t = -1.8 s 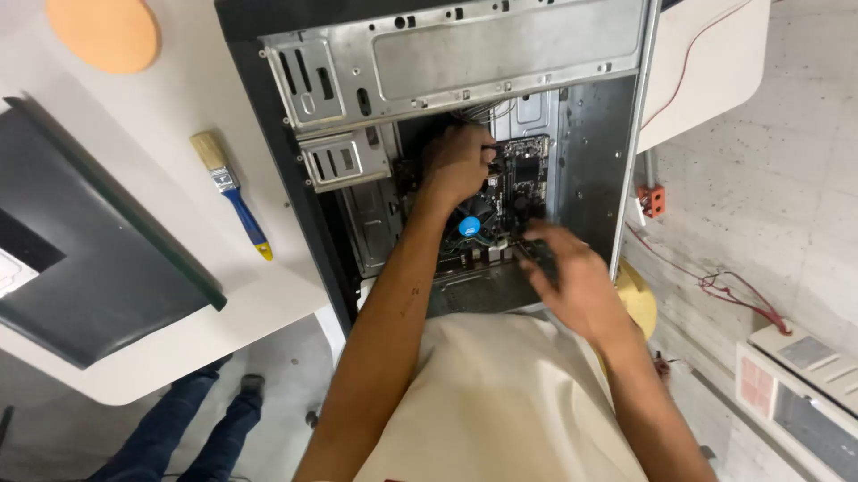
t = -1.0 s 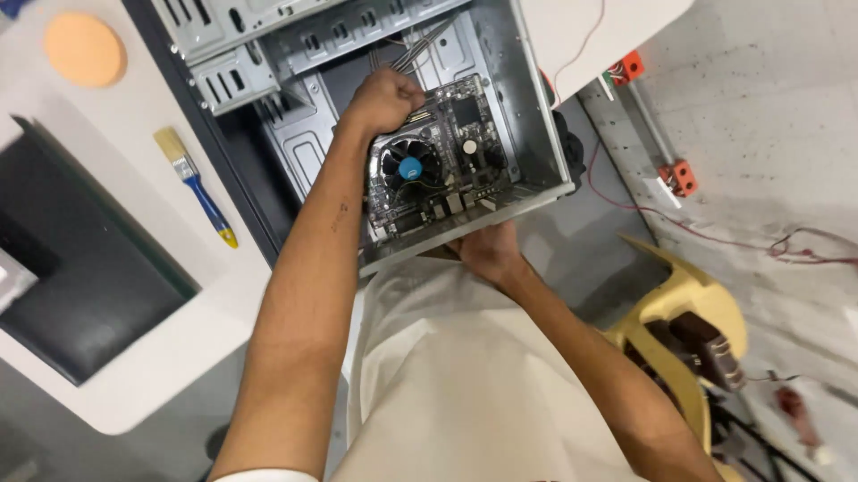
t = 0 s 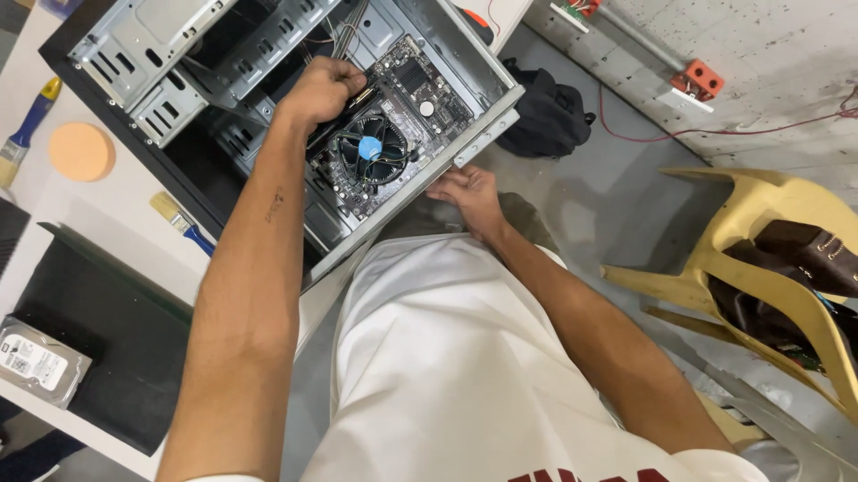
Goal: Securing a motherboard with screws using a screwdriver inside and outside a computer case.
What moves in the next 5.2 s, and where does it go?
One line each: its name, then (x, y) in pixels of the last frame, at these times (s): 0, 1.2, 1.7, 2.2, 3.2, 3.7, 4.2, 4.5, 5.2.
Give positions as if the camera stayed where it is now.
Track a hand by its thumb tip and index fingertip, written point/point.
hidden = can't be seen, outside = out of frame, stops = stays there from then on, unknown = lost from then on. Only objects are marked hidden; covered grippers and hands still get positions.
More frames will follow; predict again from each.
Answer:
black and orange screwdriver: (476, 24) (476, 24) (476, 24) (476, 24) (478, 10) outside outside (581, 11) (554, 27)
black motherboard with CPU fan: (390, 133) (403, 142) (395, 138) (396, 138) (365, 113) (351, 118) stops
left hand: (363, 84)/(369, 89) (369, 88)/(372, 83) (350, 68)/(355, 68) (352, 70)/(359, 68) (306, 57)/(309, 53) (349, 35)/(343, 5) outside (483, 18)/(474, 38) (471, 47)/(466, 57)
right hand: (434, 182)/(441, 178) (526, 113)/(527, 119) (494, 93)/(499, 51) (486, 96)/(488, 54) (458, 7)/outside outside outside outside (506, 6)/outside

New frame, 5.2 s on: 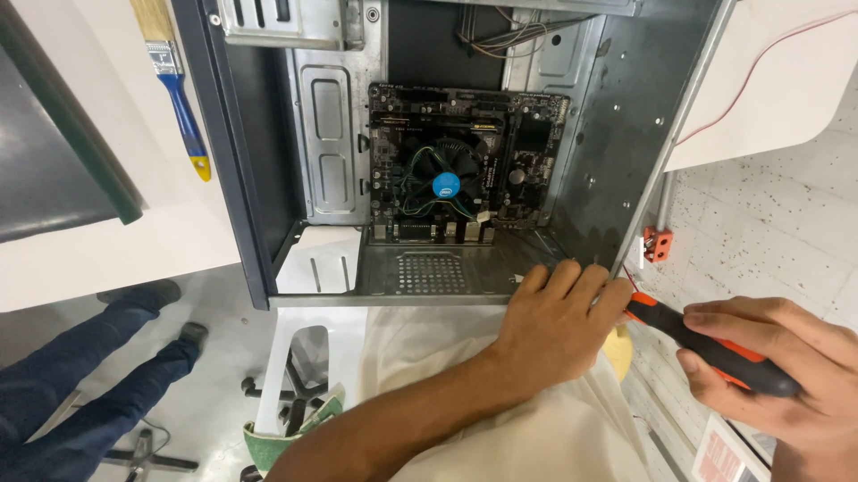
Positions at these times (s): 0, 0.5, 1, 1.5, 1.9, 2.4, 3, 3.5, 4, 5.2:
black and orange screwdriver: (673, 325) (671, 327) (599, 382) (584, 388) (598, 383) (620, 387) (602, 378) (608, 362) (609, 374) (626, 371)
left hand: (620, 289)/(610, 295) (634, 312)/(638, 286) (586, 363)/(604, 342) (581, 364)/(601, 329) (594, 356)/(625, 323) (602, 359)/(610, 352) (594, 329)/(587, 335) (608, 357)/(609, 319) (607, 363)/(611, 318) (604, 337)/(621, 323)
right hand: (681, 347)/(694, 315) (665, 350)/(688, 319) (594, 446)/(617, 394) (608, 460)/(612, 393) (589, 420)/(621, 432) (579, 432)/(642, 422) (585, 425)/(626, 400) (613, 422)/(641, 392) (602, 431)/(669, 426) (621, 432)/(680, 440)

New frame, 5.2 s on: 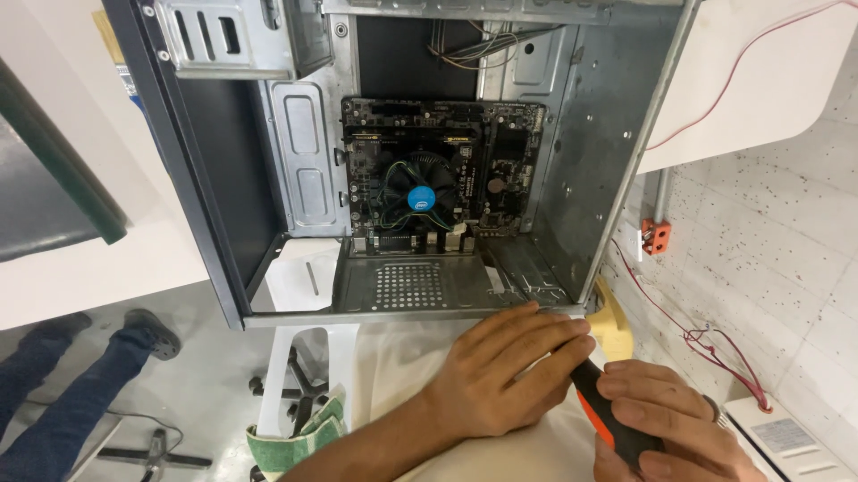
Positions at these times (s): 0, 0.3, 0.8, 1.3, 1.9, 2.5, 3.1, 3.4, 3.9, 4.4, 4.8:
black and orange screwdriver: (594, 391) (596, 392) (596, 394) (602, 389) (602, 390) (603, 391) (555, 401) (580, 446) (557, 403) (514, 412) (523, 412)
left hand: (569, 358)/(587, 344) (569, 359)/(589, 344) (575, 361)/(591, 347) (571, 357)/(596, 342) (574, 357)/(592, 344) (573, 361)/(597, 340) (548, 359)/(538, 360) (551, 397)/(572, 343) (542, 341)/(594, 337) (558, 385)/(524, 371) (573, 399)/(542, 372)
right hand: (593, 448)/(646, 461) (597, 447)/(650, 456) (599, 447)/(650, 462) (604, 424)/(640, 403) (600, 432)/(643, 414) (594, 432)/(658, 442) (544, 474)/(557, 462) (578, 473)/(596, 472) (494, 209)/(529, 171) (648, 349)/(670, 348) (689, 329)/(732, 337)

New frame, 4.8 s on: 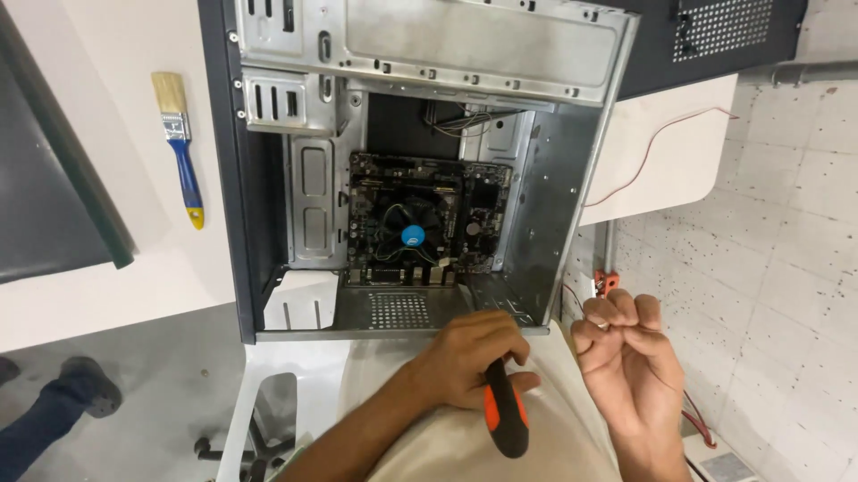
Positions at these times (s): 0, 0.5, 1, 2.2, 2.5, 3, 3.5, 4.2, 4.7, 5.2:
black and orange screwdriver: (501, 396) (511, 396) (504, 404) (530, 407) (531, 406) (529, 405) (532, 400) (543, 404) (532, 403) (553, 393)
left hand: (539, 382)/(516, 366) (543, 382)/(530, 361) (533, 391)/(518, 380) (530, 386)/(528, 379) (525, 383)/(526, 379) (525, 386)/(524, 379) (530, 387)/(528, 382) (539, 395)/(536, 382) (537, 393)/(523, 385) (549, 391)/(541, 379)
right hand: (623, 333)/(652, 337) (648, 355)/(663, 330) (679, 419)/(695, 393) (521, 451)/(533, 410) (517, 449)/(533, 411) (515, 453)/(532, 412) (522, 441)/(546, 411) (534, 449)/(557, 412) (514, 447)/(546, 415) (542, 428)/(583, 398)

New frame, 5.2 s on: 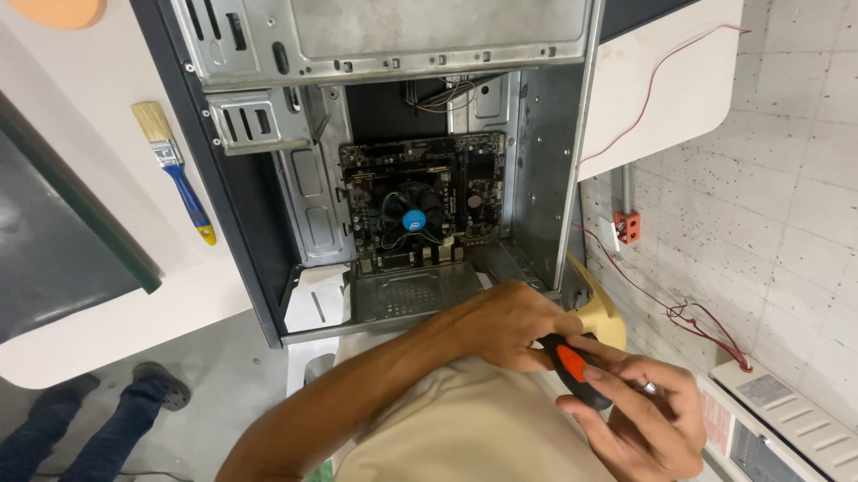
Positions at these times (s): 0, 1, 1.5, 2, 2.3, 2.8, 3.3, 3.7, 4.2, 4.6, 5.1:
black and orange screwdriver: (568, 361) (543, 363) (551, 364) (538, 342) (554, 348) (540, 337) (535, 352) (531, 330) (517, 342) (542, 335) (531, 321)
left hand: (567, 357)/(558, 346) (543, 346)/(562, 307) (543, 333)/(558, 323) (545, 340)/(544, 320) (540, 334)/(559, 317) (540, 314)/(537, 304) (521, 309)/(521, 318) (542, 329)/(532, 311) (539, 306)/(508, 304) (535, 332)/(567, 295) (545, 332)/(539, 294)
right hand: (559, 398)/(595, 367) (548, 397)/(563, 392) (503, 225)/(507, 201) (479, 225)/(513, 199) (479, 222)/(515, 192) (483, 227)/(510, 200) stops

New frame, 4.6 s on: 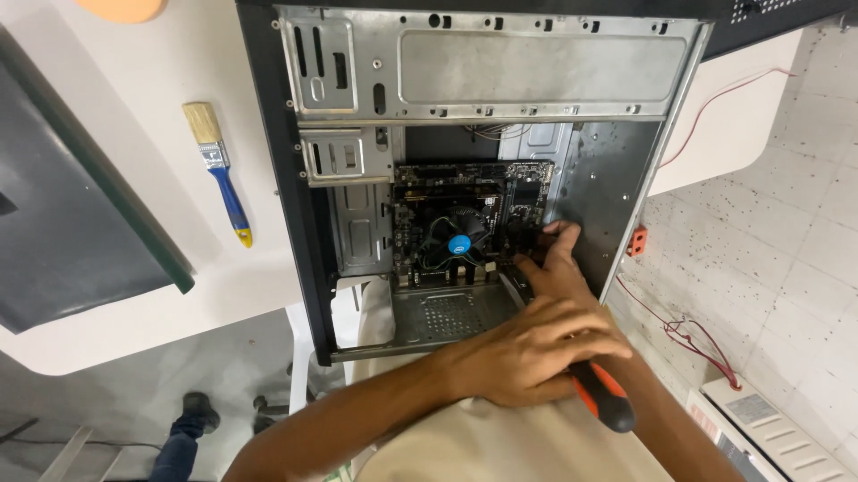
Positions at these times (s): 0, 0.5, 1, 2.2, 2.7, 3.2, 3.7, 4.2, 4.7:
black and orange screwdriver: (594, 386) (582, 370) (574, 391) (594, 373) (565, 411) (591, 387) (561, 395) (551, 415) (560, 406)
left hand: (586, 382)/(621, 350) (598, 383)/(591, 344) (594, 372)/(570, 350) (605, 382)/(631, 342) (589, 368)/(582, 353) (579, 383)/(602, 358) (598, 379)/(599, 371) (585, 399)/(561, 388) (558, 416)/(590, 388)
right hand: (519, 255)/(545, 235) (518, 255)/(543, 234) (513, 256)/(540, 234) (516, 253)/(543, 234) (514, 256)/(542, 234) (517, 262)/(544, 242) (528, 272)/(538, 239) (673, 394)/(693, 325) (658, 377)/(690, 338)

